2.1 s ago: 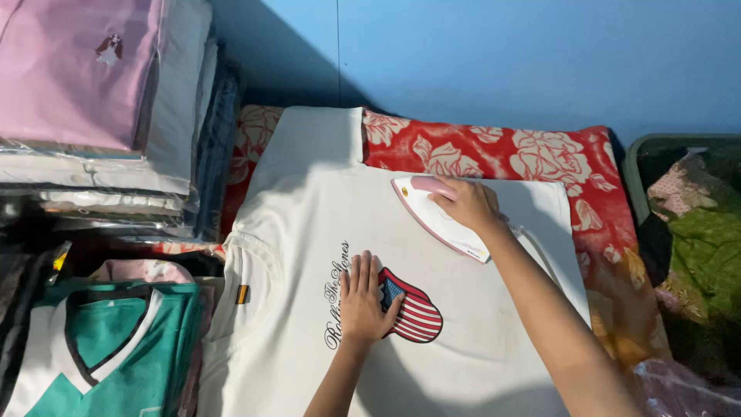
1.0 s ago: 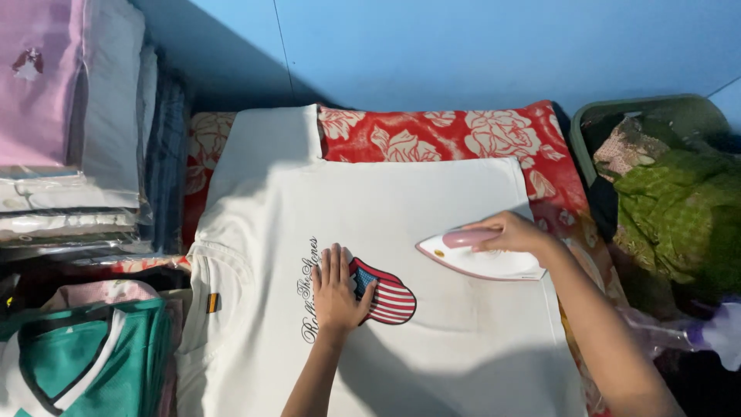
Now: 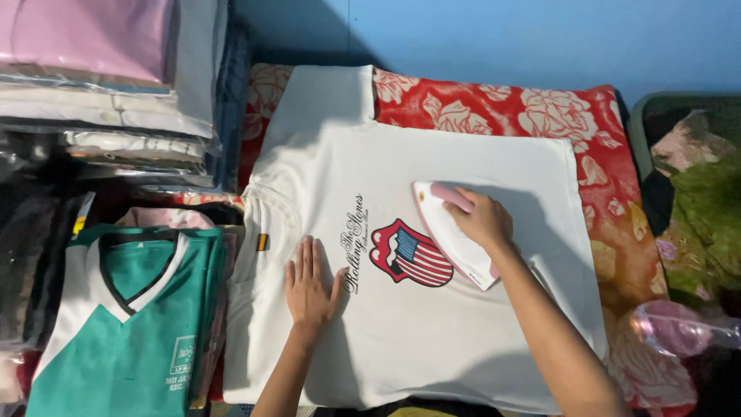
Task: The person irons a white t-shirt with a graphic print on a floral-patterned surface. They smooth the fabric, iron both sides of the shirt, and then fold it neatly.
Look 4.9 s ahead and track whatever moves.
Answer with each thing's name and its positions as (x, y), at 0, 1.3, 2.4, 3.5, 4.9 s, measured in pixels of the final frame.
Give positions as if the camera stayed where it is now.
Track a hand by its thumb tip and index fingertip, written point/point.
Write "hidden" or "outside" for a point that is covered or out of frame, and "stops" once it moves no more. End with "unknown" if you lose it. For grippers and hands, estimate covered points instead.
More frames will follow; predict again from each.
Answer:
pink and white iron: (459, 229) (352, 180) (334, 180) (296, 144) (294, 165)
left hand: (346, 271)/(316, 241) (288, 242)/(256, 225) (262, 193)/(254, 173) (268, 182)/(251, 166) (268, 207)/(241, 191)
right hand: (448, 210)/(455, 194) (339, 166)/(339, 148) (324, 176)/(319, 158) (284, 133)/(281, 115) (280, 160)/(275, 141)

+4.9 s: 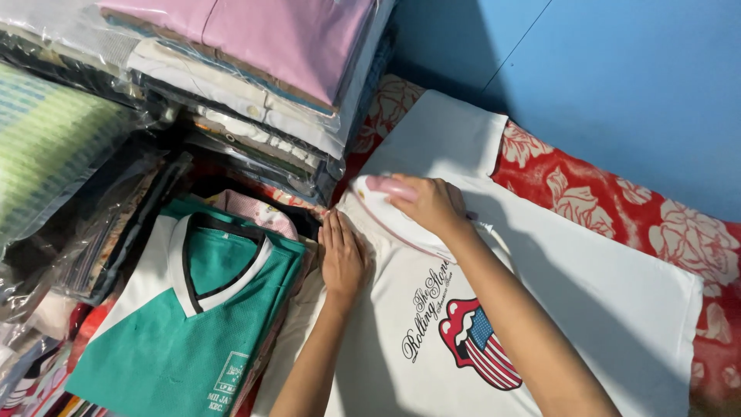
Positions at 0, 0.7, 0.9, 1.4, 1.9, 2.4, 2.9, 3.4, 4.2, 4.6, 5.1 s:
pink and white iron: (408, 212) (414, 219) (434, 237) (443, 263) (450, 256) (404, 215) (401, 216) (409, 215) (401, 216) (410, 213) (400, 220)
right hand: (396, 202)/(397, 179) (406, 204)/(409, 181) (429, 222)/(431, 202) (440, 251)/(440, 228) (446, 238)/(450, 220) (387, 197)/(395, 180) (386, 202)/(393, 182) (400, 193)/(411, 176) (391, 203)/(395, 184) (399, 191)/(411, 174) (390, 207)/(394, 187)

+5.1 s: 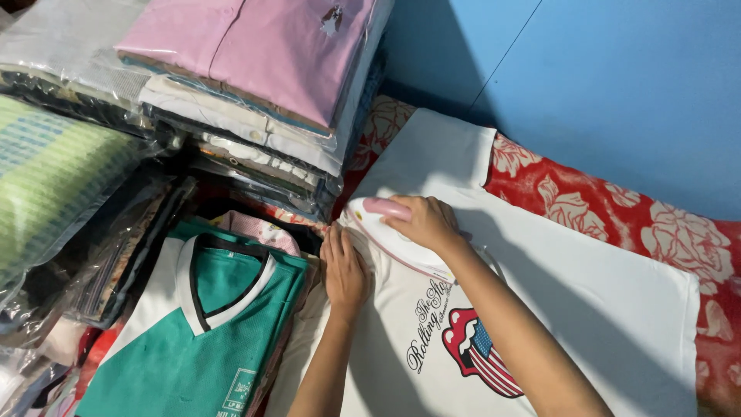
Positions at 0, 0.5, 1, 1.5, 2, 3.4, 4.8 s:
pink and white iron: (399, 233) (402, 229) (470, 262) (553, 308) (612, 411) (712, 340) outside
white graphic t-shirt: (489, 329) (489, 329) (489, 329) (489, 329) (489, 329) (489, 329) (468, 320)
left hand: (356, 252)/(346, 229) (357, 254)/(350, 229) (358, 259)/(350, 233) (353, 262)/(348, 235) (345, 251)/(348, 231) (445, 356)/(428, 315) (364, 191)/(336, 184)
right hand: (389, 220)/(392, 201) (390, 215)/(395, 196) (458, 254)/(455, 231) (538, 295)/(542, 271) (597, 390)/(611, 366) (694, 298)/(699, 303) (628, 290)/(638, 261)

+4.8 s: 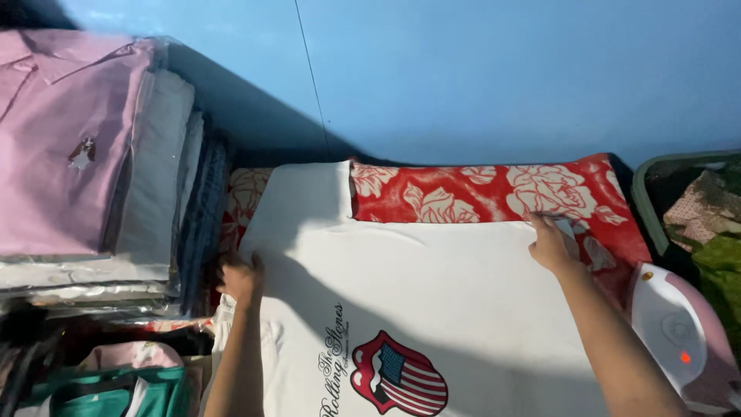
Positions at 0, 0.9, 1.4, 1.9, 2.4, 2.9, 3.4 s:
white graphic t-shirt: (405, 330) outside (389, 230) (453, 190) (413, 318) (423, 312) (426, 324)
left hand: (260, 250)/(232, 253) (140, 404)/(153, 388) outside outside outside outside outside/(261, 412)
right hand: (531, 242)/(529, 213) outside outside outside outside outside outside/(429, 408)

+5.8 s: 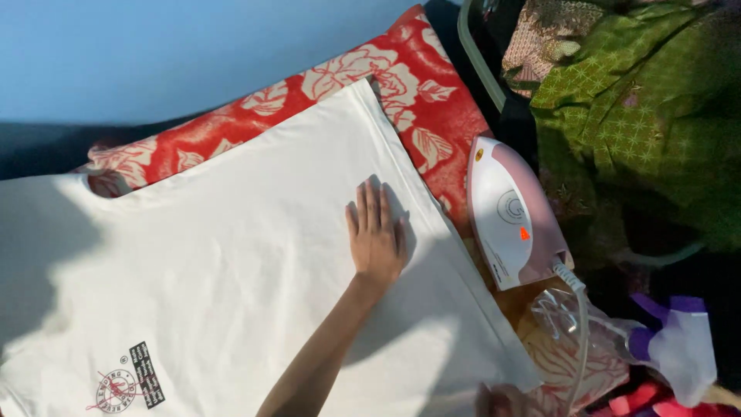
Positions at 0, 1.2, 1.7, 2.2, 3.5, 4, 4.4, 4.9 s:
pink and white iron: (514, 214) outside (424, 268) outside outside outside (267, 407) (323, 381)
left hand: (403, 221)/(382, 187) outside outside outside outside outside outside outside
right hand: (483, 388)/(494, 396) outside (418, 261)/(412, 215) outside outside outside (273, 410)/(242, 391) (334, 375)/(302, 365)

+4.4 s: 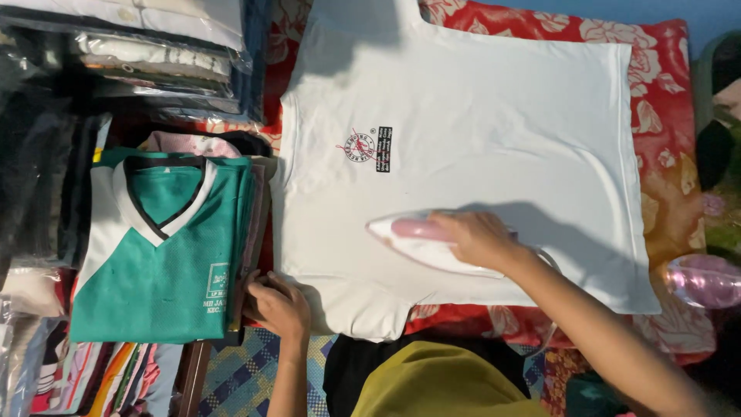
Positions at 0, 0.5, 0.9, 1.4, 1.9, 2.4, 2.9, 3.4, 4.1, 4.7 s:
pink and white iron: (438, 242) (481, 251) (537, 246) (593, 274) (562, 298) (558, 275) (585, 239) (554, 236) (625, 207) (604, 203)
left hand: (272, 273)/(264, 275) (283, 263)/(263, 270) (431, 242)/(414, 207) (442, 246)/(417, 207) stops
right hand: (451, 243)/(427, 221) (498, 249)/(477, 230) (549, 249)/(538, 220) (612, 282)/(607, 253) (577, 308)/(552, 284) (578, 278)/(557, 253) (597, 238)/(603, 213) (567, 233)/(555, 210) (640, 196)/(652, 189) (620, 194)/(623, 185)

